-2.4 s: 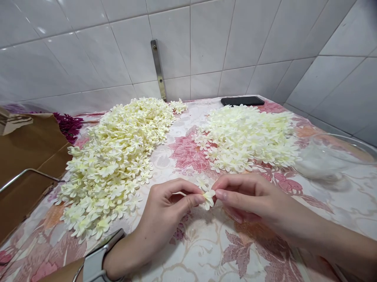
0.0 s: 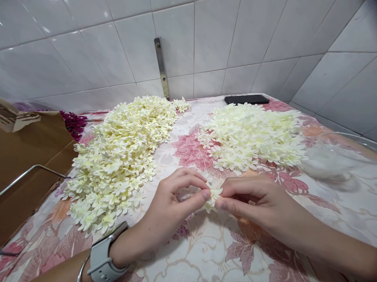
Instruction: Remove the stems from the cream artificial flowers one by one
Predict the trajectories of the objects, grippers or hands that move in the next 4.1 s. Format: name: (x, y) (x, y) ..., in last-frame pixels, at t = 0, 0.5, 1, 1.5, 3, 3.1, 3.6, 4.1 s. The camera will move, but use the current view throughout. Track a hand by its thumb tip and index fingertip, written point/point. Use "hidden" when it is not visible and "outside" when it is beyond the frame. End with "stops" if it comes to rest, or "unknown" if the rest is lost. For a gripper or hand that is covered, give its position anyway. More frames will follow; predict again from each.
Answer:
cream artificial flower: (213, 194) (212, 187) stops
left hand: (210, 192)/(214, 200) (186, 169)/(187, 179) (208, 191)/(210, 191) (208, 194)/(211, 193) (204, 188)/(209, 191) stops
right hand: (212, 200)/(225, 218) (214, 189)/(223, 207) (217, 191)/(218, 206) (214, 193)/(215, 207) (214, 198)/(215, 202) (214, 198)/(215, 202) stops

